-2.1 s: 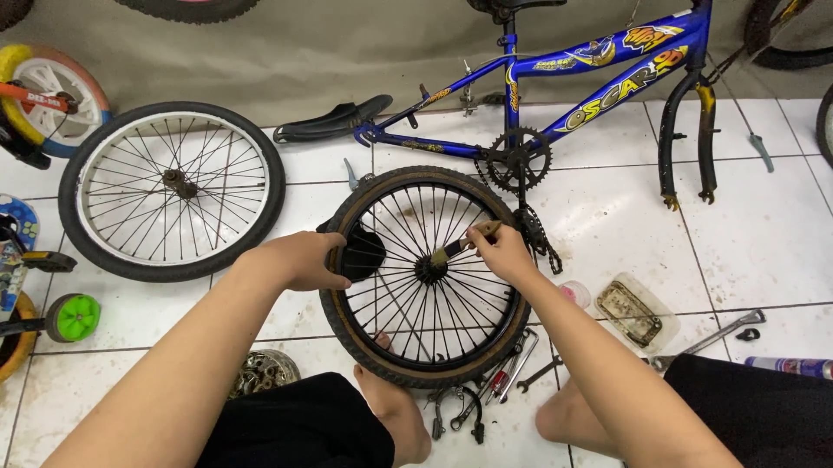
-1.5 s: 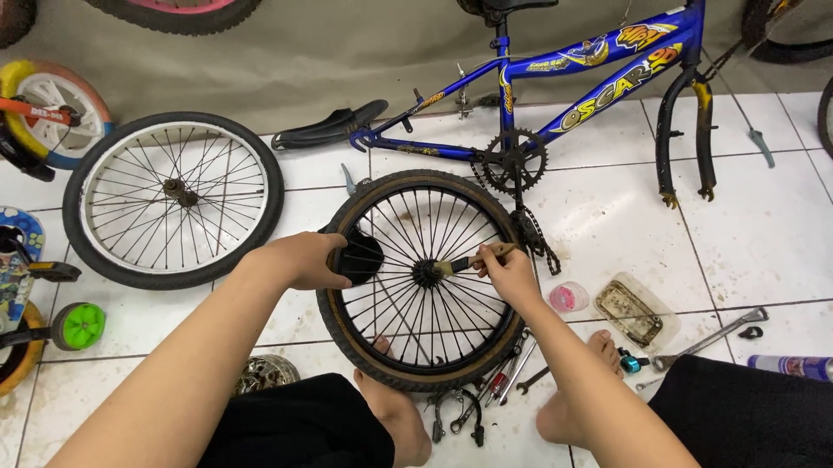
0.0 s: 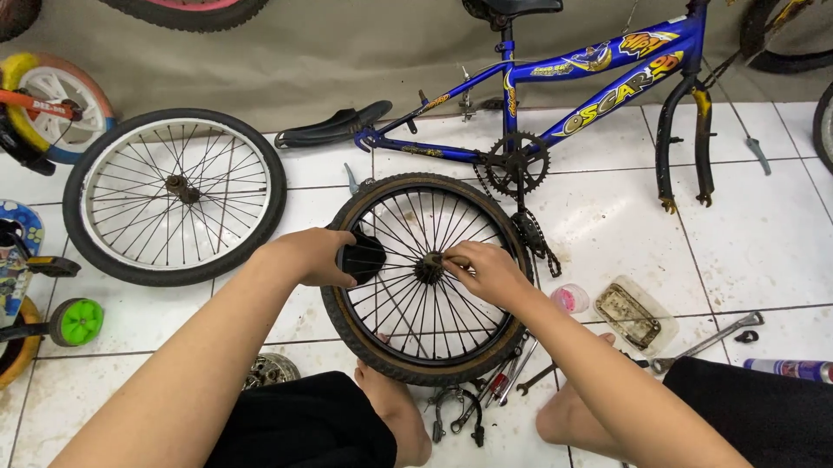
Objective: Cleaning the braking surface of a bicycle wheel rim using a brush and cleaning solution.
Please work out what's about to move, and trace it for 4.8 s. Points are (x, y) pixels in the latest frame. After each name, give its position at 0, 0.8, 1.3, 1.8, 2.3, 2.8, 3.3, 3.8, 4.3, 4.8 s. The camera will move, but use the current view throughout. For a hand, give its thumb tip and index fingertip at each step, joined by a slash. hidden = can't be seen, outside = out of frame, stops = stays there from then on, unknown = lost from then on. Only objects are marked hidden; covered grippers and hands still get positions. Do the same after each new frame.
small wooden-handled paintbrush: (454, 261) (455, 279) (454, 267) (463, 261) (456, 262) (465, 248) (472, 268) (462, 246) (434, 237) (458, 241)
right hand: (446, 261)/(444, 260) (451, 282)/(449, 283) (451, 268)/(447, 268) (461, 257)/(459, 260) (453, 263)/(449, 264) (475, 241)/(468, 242) (480, 248)/(474, 258) (466, 236)/(463, 243) (433, 219)/(441, 236) (461, 224)/(464, 241)

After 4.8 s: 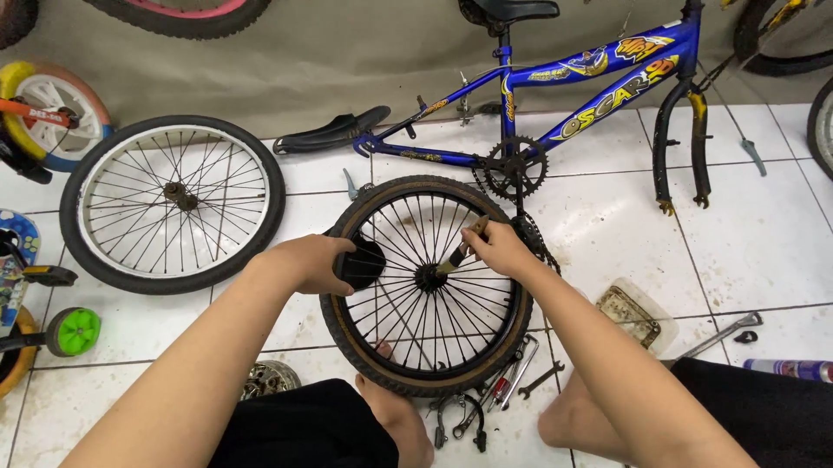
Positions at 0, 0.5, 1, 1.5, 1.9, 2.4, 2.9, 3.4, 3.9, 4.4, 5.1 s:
small wooden-handled paintbrush: (462, 248) (476, 261) (457, 275) (469, 272) (466, 268) (458, 268) (460, 281) (451, 286) (453, 267) (474, 267) (457, 292)
right hand: (464, 232)/(467, 248) (486, 248)/(480, 259) (454, 280)/(449, 277) (474, 264)/(467, 267) (472, 264)/(466, 264) (463, 261)/(458, 261) (457, 273)/(454, 275) (450, 286)/(446, 284) (446, 261)/(442, 263) (478, 252)/(475, 261) (458, 278)/(456, 283)

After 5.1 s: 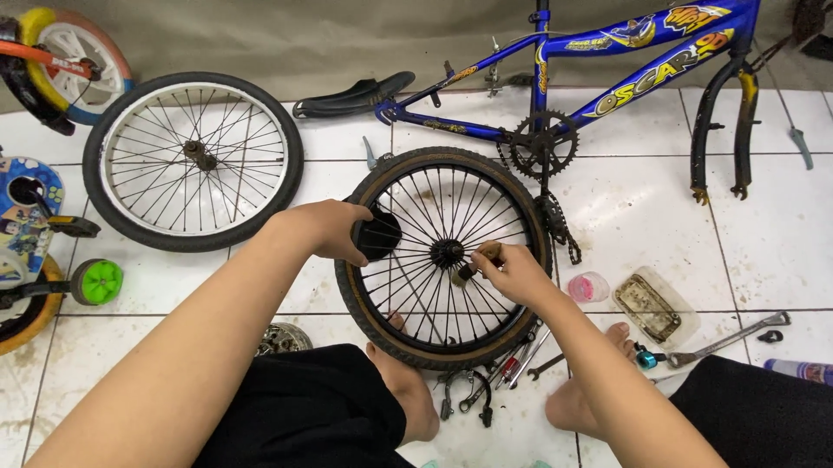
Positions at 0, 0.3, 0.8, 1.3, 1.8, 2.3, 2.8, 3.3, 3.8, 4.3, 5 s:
small wooden-handled paintbrush: (474, 265) (409, 277) (376, 228) (431, 161) (453, 157) (450, 164) (444, 160) (521, 166) (490, 170) (531, 222) (520, 320)
left hand: (359, 264)/(364, 213) (354, 252)/(355, 205) (334, 236)/(354, 207) (324, 213)/(345, 200) (340, 205)/(350, 204) (332, 200)/(353, 190) (364, 195)/(339, 193) (335, 253)/(333, 243) (335, 262)/(328, 246) (327, 258)/(325, 241) (344, 286)/(338, 275)
right hand: (475, 251)/(473, 257) (409, 276)/(403, 274) (374, 227)/(370, 225) (428, 166)/(425, 164) (453, 158)/(449, 157) (452, 173)/(447, 170) (460, 159)/(451, 160) (521, 153)/(514, 165) (492, 178)/(484, 170) (535, 236)/(532, 230) (508, 338)/(514, 334)

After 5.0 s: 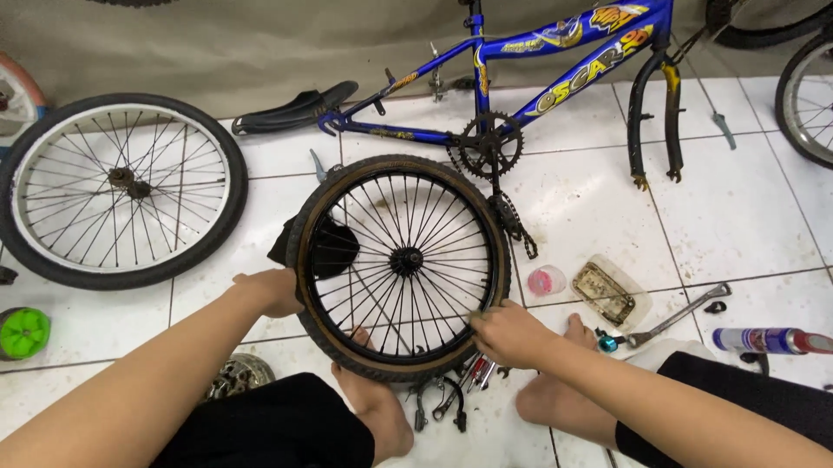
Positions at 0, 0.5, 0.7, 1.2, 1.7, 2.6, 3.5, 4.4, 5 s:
small wooden-handled paintbrush: (484, 319) (359, 296) (340, 278) (373, 338) (380, 346) (461, 321) (500, 266) (502, 282) (505, 250)
left hand: (299, 306)/(292, 294) (269, 311)/(295, 271) (277, 307)/(291, 262) (293, 308)/(290, 276) (292, 303)/(290, 305) (298, 309)/(290, 309) (296, 306)/(288, 300) stops
right hand: (473, 338)/(480, 333) (368, 292)/(357, 296) (353, 280)/(340, 281) (376, 322)/(376, 333) (382, 334)/(382, 341) (460, 318)/(461, 318) (496, 272)/(494, 272) (501, 279)/(498, 276) (506, 257)/(504, 251)

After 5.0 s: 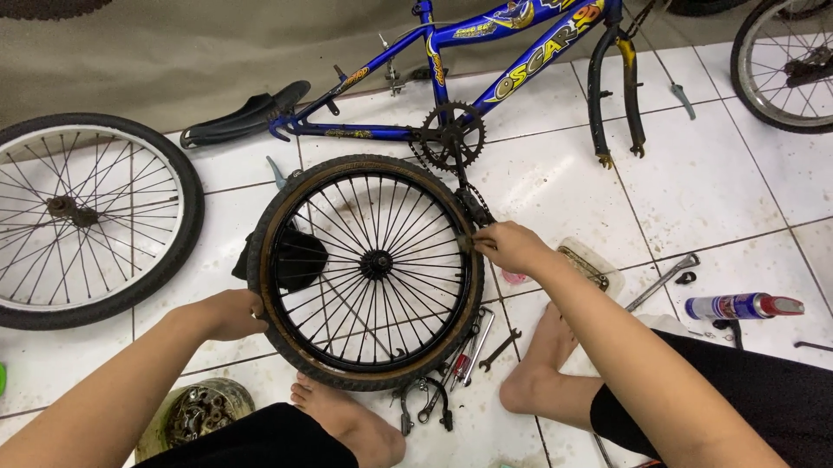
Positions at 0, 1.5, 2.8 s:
small wooden-handled paintbrush: (475, 242) (456, 211) (449, 200)
right hand: (477, 249)/(475, 243) (464, 224)/(460, 218) (447, 206)/(444, 198)

